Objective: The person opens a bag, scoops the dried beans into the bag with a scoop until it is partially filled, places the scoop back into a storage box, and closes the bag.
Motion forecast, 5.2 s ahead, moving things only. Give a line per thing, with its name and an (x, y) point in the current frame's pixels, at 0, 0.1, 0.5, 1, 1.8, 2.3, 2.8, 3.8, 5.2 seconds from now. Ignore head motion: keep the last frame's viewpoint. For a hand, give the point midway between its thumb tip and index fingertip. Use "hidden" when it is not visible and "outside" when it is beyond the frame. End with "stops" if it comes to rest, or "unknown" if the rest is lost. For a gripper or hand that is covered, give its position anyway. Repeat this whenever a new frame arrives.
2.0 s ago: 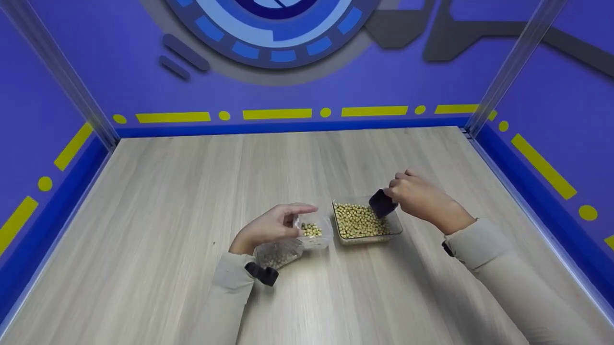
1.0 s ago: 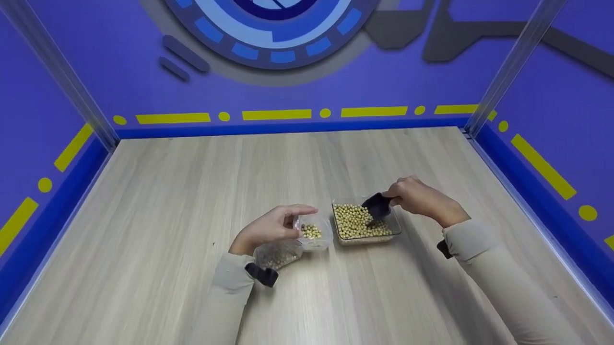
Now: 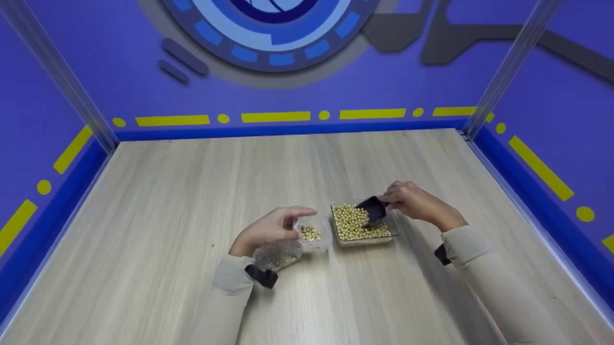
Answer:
black plastic scoop: (371, 211) (370, 211) (369, 212) (364, 215) stops
right hand: (386, 205) (385, 206) (385, 208) (380, 212) stops

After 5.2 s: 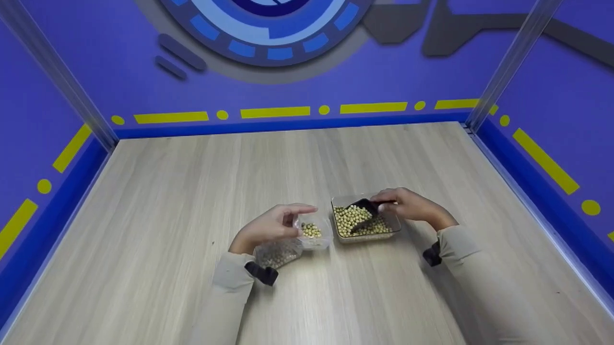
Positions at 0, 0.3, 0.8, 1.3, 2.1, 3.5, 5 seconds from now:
black plastic scoop: (361, 213) (361, 213) (362, 212) (361, 211) (361, 209) (344, 210) (332, 208)
right hand: (376, 208) (378, 208) (378, 207) (378, 206) (379, 205) (362, 206) (350, 203)

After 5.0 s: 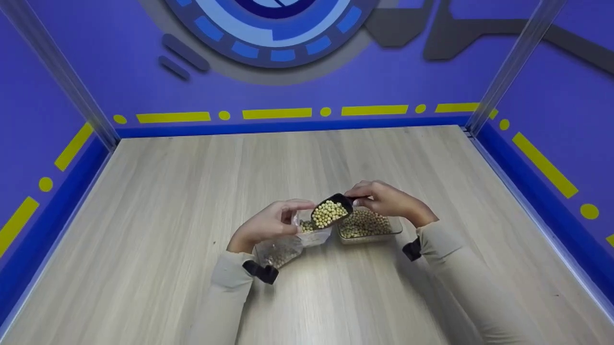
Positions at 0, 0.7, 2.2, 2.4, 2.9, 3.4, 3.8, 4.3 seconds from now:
black plastic scoop: (333, 209) (331, 200) (331, 200) (331, 199) (331, 198) (331, 187) stops
clear plastic bag of beans: (294, 241) (291, 232) (292, 234) (291, 234) (291, 233) (290, 225) (291, 215) (291, 215)
left hand: (311, 221) (308, 212) (308, 213) (308, 213) (307, 212) (304, 201) stops
right hand: (351, 204) (351, 193) (350, 193) (350, 193) (349, 193) (351, 182) stops

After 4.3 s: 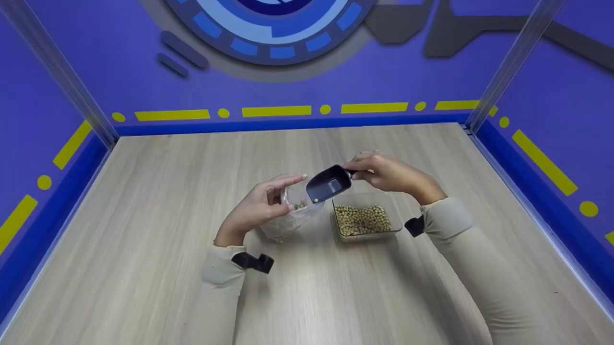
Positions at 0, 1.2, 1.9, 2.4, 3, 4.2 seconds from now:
black plastic scoop: (330, 182) (371, 188) (387, 201) (389, 202) (387, 208) (375, 212)
right hand: (351, 177) (390, 183) (403, 194) (404, 196) (401, 205) (390, 206)

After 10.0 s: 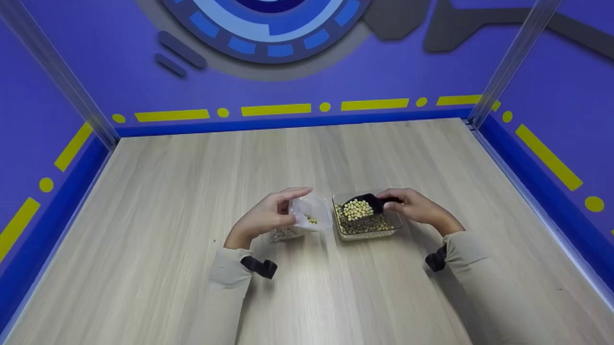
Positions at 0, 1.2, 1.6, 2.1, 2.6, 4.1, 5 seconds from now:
black plastic scoop: (364, 207) (361, 196) (355, 195) (347, 194) (341, 196) stops
right hand: (383, 205) (380, 195) (376, 193) (368, 192) (362, 193) (360, 189) (360, 188)

